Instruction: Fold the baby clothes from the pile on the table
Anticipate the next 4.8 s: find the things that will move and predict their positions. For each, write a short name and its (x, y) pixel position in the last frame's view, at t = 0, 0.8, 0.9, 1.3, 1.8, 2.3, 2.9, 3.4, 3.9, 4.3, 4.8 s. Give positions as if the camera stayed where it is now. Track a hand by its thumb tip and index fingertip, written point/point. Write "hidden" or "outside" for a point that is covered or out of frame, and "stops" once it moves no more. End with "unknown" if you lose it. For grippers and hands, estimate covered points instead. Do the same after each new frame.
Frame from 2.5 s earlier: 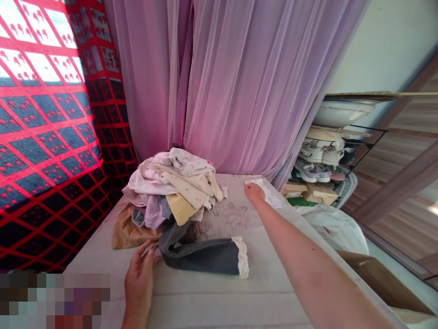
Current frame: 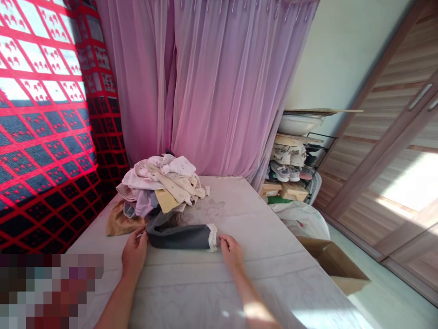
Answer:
white printed baby pants: (179, 166) (179, 166) (179, 166) (179, 166) (195, 160) (177, 282) (181, 286) (195, 261) (199, 265) (203, 267) (201, 271)
gray leggings with lace cuff: (179, 237) (198, 207) (202, 212) (202, 212) (202, 212) (202, 212) (202, 212) (202, 212) (202, 212) (201, 208) (199, 200)
left hand: (147, 232)/(146, 229) (197, 220)/(188, 209) unknown
right hand: (224, 239)/(218, 238) (229, 219)/(234, 205) (224, 229)/(226, 215) (224, 233)/(218, 228) (229, 229)/(225, 226) (230, 230)/(226, 227) (196, 267)/(190, 262) (251, 206)/(246, 209) (240, 229)/(241, 223) (240, 228)/(240, 223) (243, 227)/(245, 221)

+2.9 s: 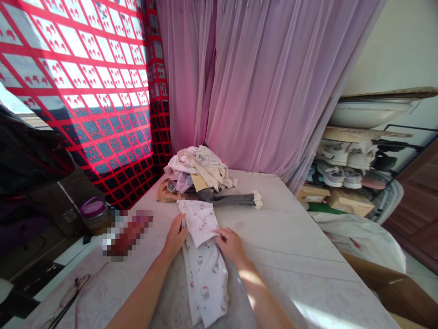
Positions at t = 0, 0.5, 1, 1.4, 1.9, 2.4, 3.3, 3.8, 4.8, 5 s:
white printed baby pants: (203, 251) (216, 236) (220, 242) (223, 245) (221, 247) (226, 238) (219, 214) (228, 229) (234, 213) (234, 212)
gray leggings with lace cuff: (229, 199) (229, 199) (229, 199) (226, 194) (225, 188) stops
left hand: (184, 230)/(186, 215) (194, 232)/(193, 217) (197, 214)/(198, 198) (204, 195)/(210, 186) (205, 192)/(209, 182) (209, 217)/(206, 221) (200, 219)/(200, 208) (190, 206)/(188, 203) (196, 211)/(195, 210) (190, 208)/(190, 205)
right hand: (216, 237)/(212, 232) (277, 198)/(271, 200) (262, 219)/(265, 215) (263, 218)/(265, 215) (266, 218)/(270, 214) (271, 211)/(280, 204) (260, 221)/(269, 208) (282, 226)/(283, 216) (279, 224)/(282, 216) (280, 223)/(277, 218)

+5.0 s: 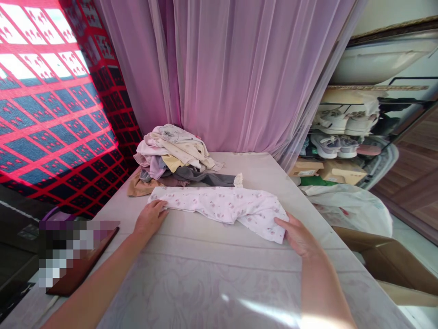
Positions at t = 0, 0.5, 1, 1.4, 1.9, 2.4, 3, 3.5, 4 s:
white printed baby pants: (222, 205) (216, 216) (218, 244) (216, 244) (218, 245) (216, 244) (228, 238) (228, 238) (223, 236)
gray leggings with lace cuff: (209, 178) (209, 178) (209, 178) (209, 178) (211, 181) (200, 169) stops
left hand: (167, 211)/(167, 205) (126, 189)/(134, 190) (160, 203)/(162, 201) (167, 219)/(169, 219) (208, 188)/(206, 177) (211, 191)/(209, 191) (193, 183)/(194, 180) (199, 237)/(200, 229) (193, 237)/(194, 226)
right hand: (273, 217)/(270, 209) (286, 214)/(283, 204) (284, 213)/(284, 212) (282, 220)/(279, 207) (283, 216)/(281, 214) (281, 214)/(283, 212) (281, 209)/(286, 206) (285, 214)/(292, 211) (297, 241)/(305, 231)

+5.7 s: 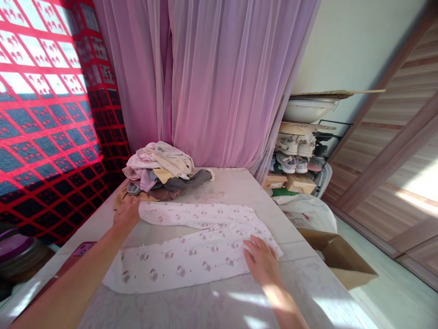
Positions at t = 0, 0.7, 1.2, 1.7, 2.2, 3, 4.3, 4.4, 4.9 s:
white printed baby pants: (209, 245) (213, 242) (213, 237) (209, 241) (214, 241) (217, 243) (211, 245) (209, 243) (211, 239)
left hand: (136, 206)/(143, 202) (175, 195)/(175, 197) (195, 224)/(196, 216) (197, 242)/(195, 249) (198, 243)/(196, 246) (196, 242)/(197, 244) (162, 213)/(160, 214) (157, 210)/(156, 213) (162, 207)/(155, 208)
right hand: (247, 247)/(242, 241) (249, 204)/(246, 203) (222, 223)/(217, 217) (218, 237)/(214, 229) (263, 241)/(266, 234) (268, 242)/(269, 235) (269, 240)/(268, 234) (266, 239)/(264, 233) (260, 241)/(256, 236)

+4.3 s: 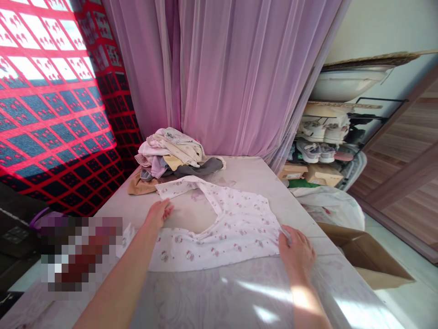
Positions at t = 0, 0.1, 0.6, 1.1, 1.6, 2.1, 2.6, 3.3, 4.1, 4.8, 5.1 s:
white printed baby pants: (220, 232) (219, 231) (220, 227) (223, 228) (222, 227) (223, 228) (225, 225) (220, 215) (220, 226) (222, 231) (221, 235)
left hand: (172, 199)/(170, 200) (167, 196)/(166, 198) (172, 194)/(165, 194) (190, 161)/(187, 160) (201, 187)/(195, 188) (197, 183)/(194, 178) (192, 182)/(191, 180) (209, 218)/(207, 220) (210, 255)/(208, 259) (209, 229)/(204, 235) (208, 238)/(203, 238)
right hand: (283, 233)/(282, 227) (280, 232)/(278, 225) (273, 232)/(269, 227) (272, 232)/(268, 227) (272, 232)/(267, 226) (274, 220)/(269, 216) (264, 190)/(264, 191) (221, 229)/(219, 227) (267, 244)/(260, 244) (246, 222)/(238, 222) (222, 211)/(215, 213)

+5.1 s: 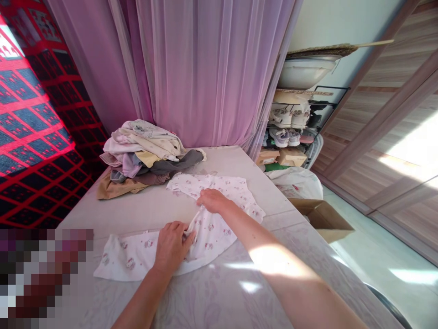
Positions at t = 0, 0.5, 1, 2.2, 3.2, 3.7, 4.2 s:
white printed baby pants: (205, 227) (202, 228) (198, 228) (205, 218) stops
left hand: (193, 231)/(188, 233) (190, 233)/(187, 236) (160, 232)/(160, 235) (196, 206)/(195, 208) (197, 205)/(196, 207) (191, 211)/(191, 213) (191, 212)/(191, 214)
right hand: (205, 203)/(198, 206) (204, 200)/(202, 199) (216, 223)/(212, 225) (225, 232)/(224, 236) (220, 242)/(218, 242) (214, 251)/(215, 257) (215, 252)/(215, 258)

